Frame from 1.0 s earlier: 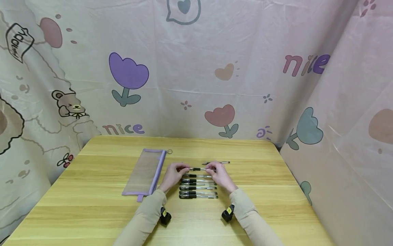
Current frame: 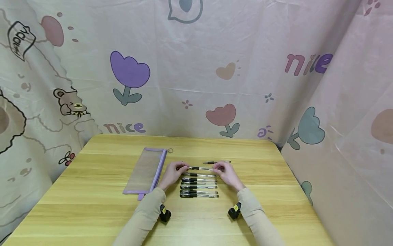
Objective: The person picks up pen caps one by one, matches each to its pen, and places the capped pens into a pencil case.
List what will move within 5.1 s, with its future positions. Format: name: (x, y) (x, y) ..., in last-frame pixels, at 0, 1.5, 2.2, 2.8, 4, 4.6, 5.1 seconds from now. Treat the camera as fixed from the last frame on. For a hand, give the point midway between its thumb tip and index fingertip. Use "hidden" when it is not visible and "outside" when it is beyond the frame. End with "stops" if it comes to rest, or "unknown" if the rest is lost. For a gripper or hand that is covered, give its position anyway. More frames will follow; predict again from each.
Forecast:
left hand: (184, 169) (182, 171) (176, 166) (174, 166) stops
right hand: (209, 171) (209, 174) (216, 164) stops

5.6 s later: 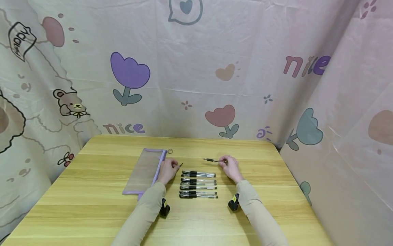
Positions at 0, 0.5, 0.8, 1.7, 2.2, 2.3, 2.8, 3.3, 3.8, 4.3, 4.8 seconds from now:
clear pen with black grip: (216, 161) (215, 161) (214, 161) (208, 162) (207, 162) (206, 162) (205, 163) (203, 162) (202, 162) stops
clear pen cap with black clip: (181, 165) (181, 166) (182, 163) (188, 163) (190, 164) (190, 164) (191, 164) (190, 164) stops
left hand: (174, 166) (174, 167) (175, 165) (182, 164) (184, 164) (184, 164) (185, 164) (187, 164) (186, 163) (186, 163) (183, 164)
right hand: (216, 164) (215, 163) (214, 163) (208, 163) (207, 164) (207, 164) (205, 164) (203, 164) (202, 164) (202, 164) (208, 167)

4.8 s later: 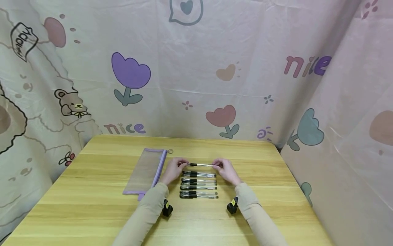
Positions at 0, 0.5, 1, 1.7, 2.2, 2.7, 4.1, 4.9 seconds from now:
left hand: (184, 165) (183, 167) (183, 168) (177, 166) (168, 169) (155, 177) (153, 193) (155, 191)
right hand: (209, 167) (210, 171) (209, 172) (211, 170) (211, 171) (212, 173) (211, 180) (205, 199)

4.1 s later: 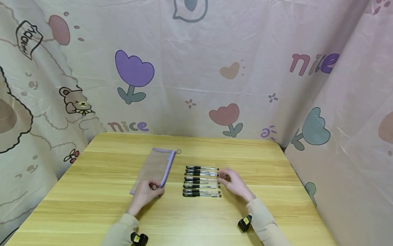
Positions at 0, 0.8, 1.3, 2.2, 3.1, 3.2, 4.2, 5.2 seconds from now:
clear pen with black grip: (202, 195) (202, 195) (202, 195) (202, 195) (202, 194) (201, 193) (203, 178) (193, 170)
right hand: (214, 179) (208, 198) (209, 199) (208, 200) (207, 199) (208, 199) (204, 192) (188, 179)

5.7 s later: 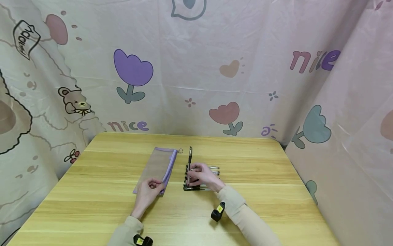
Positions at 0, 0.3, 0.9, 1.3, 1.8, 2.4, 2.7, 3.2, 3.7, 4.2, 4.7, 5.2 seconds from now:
clear pen with black grip: (189, 166) (185, 165) (170, 169) (164, 170) (155, 170) stops
right hand: (183, 173) (179, 169) (163, 172) (158, 174) (157, 173) (182, 178) (206, 184) (207, 191) (202, 193) stops

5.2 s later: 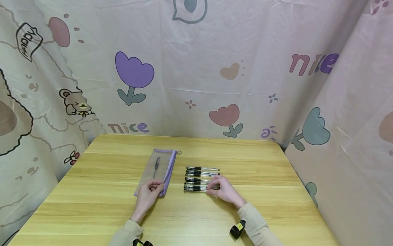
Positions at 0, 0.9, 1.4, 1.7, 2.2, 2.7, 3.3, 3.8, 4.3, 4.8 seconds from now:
clear pen with black grip: (202, 190) (202, 186) (199, 177) (198, 174) (195, 170) (193, 168) (190, 168) (183, 170) (173, 170) (161, 171)
right hand: (202, 194) (203, 189) (200, 181) (198, 179) (194, 177) (189, 176) (185, 172) (178, 173) (168, 174) (159, 175)

